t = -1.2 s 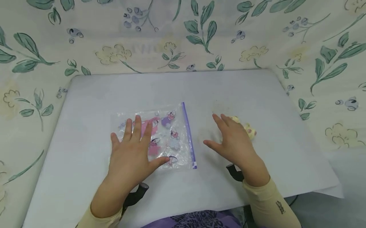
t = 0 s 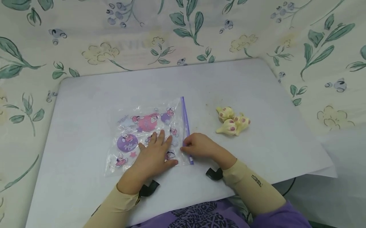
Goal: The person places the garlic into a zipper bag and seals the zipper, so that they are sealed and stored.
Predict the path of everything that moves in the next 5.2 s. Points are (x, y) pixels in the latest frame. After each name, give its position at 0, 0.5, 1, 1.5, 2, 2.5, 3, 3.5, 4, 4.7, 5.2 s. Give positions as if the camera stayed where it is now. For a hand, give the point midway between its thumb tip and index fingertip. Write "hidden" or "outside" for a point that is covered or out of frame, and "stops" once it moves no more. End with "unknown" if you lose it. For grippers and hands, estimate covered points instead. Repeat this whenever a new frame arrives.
clear printed zipper bag with purple seal: (148, 136) (143, 145) (141, 146) (140, 152) (139, 146) (140, 143) (137, 136) (133, 134) stops
cream garlic bulb with purple spots: (229, 127) (229, 127) (229, 127) (229, 127) (229, 127) (229, 127) (229, 127) (229, 127) (229, 127) (221, 124) (217, 122)
left hand: (165, 147) (175, 136) (174, 132) (160, 126) (163, 126) (150, 139) (150, 134) (148, 130) stops
right hand: (176, 150) (175, 148) (174, 148) (173, 149) (168, 151) (166, 150) (165, 146) (204, 128) (221, 127) (214, 123) (212, 115)

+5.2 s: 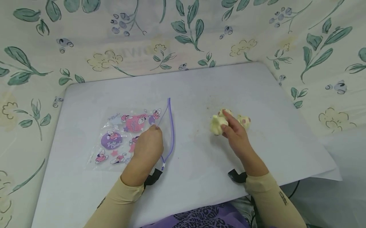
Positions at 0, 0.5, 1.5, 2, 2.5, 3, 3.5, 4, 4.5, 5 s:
cream garlic bulb with purple spots: (218, 125) (215, 125) (204, 126) (196, 128) (182, 134) (179, 136) (159, 136) stops
left hand: (149, 134) (150, 134) (150, 134) (150, 134) (149, 135) (151, 136) (149, 137) (142, 129) (139, 128) (143, 128)
right hand: (213, 118) (208, 120) (198, 123) (189, 126) (178, 130) (175, 131) (174, 131) (185, 128) (232, 113) (239, 111)

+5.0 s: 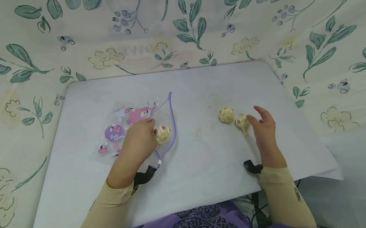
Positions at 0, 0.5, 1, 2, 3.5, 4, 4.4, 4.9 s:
right hand: (241, 110) (243, 111) (244, 110) (237, 113) (232, 116) (236, 114) (237, 111) (234, 110)

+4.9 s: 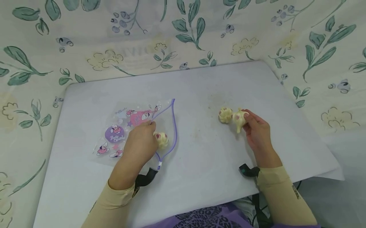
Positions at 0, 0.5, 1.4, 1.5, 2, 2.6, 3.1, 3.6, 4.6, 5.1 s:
cream garlic bulb with purple spots: (240, 118) (236, 119) (234, 121) (234, 121) (234, 122) (233, 124) (233, 125) (230, 123) (205, 121) (196, 121)
right hand: (234, 111) (230, 111) (229, 113) (229, 113) (228, 115) (227, 116) (228, 116) (224, 115) (198, 113) (189, 114)

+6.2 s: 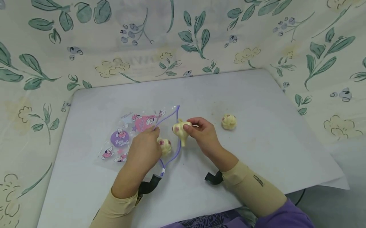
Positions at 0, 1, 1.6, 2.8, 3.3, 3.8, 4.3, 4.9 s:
cream garlic bulb with purple spots: (181, 130) (170, 129) (165, 136) stops
right hand: (176, 125) (170, 128) (192, 118) (247, 107) (237, 111) (230, 114) (226, 117) (222, 121)

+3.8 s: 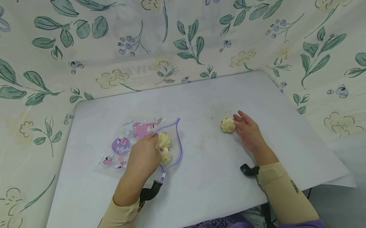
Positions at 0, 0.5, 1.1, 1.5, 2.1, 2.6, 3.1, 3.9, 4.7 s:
cream garlic bulb with purple spots: (228, 125) (227, 124) (227, 125) (226, 124) (226, 125) (227, 124) (224, 124) (214, 125) (208, 125)
right hand: (227, 116) (224, 119) (221, 124) (219, 123) (220, 122) (220, 121) (218, 122) (209, 124) (202, 123)

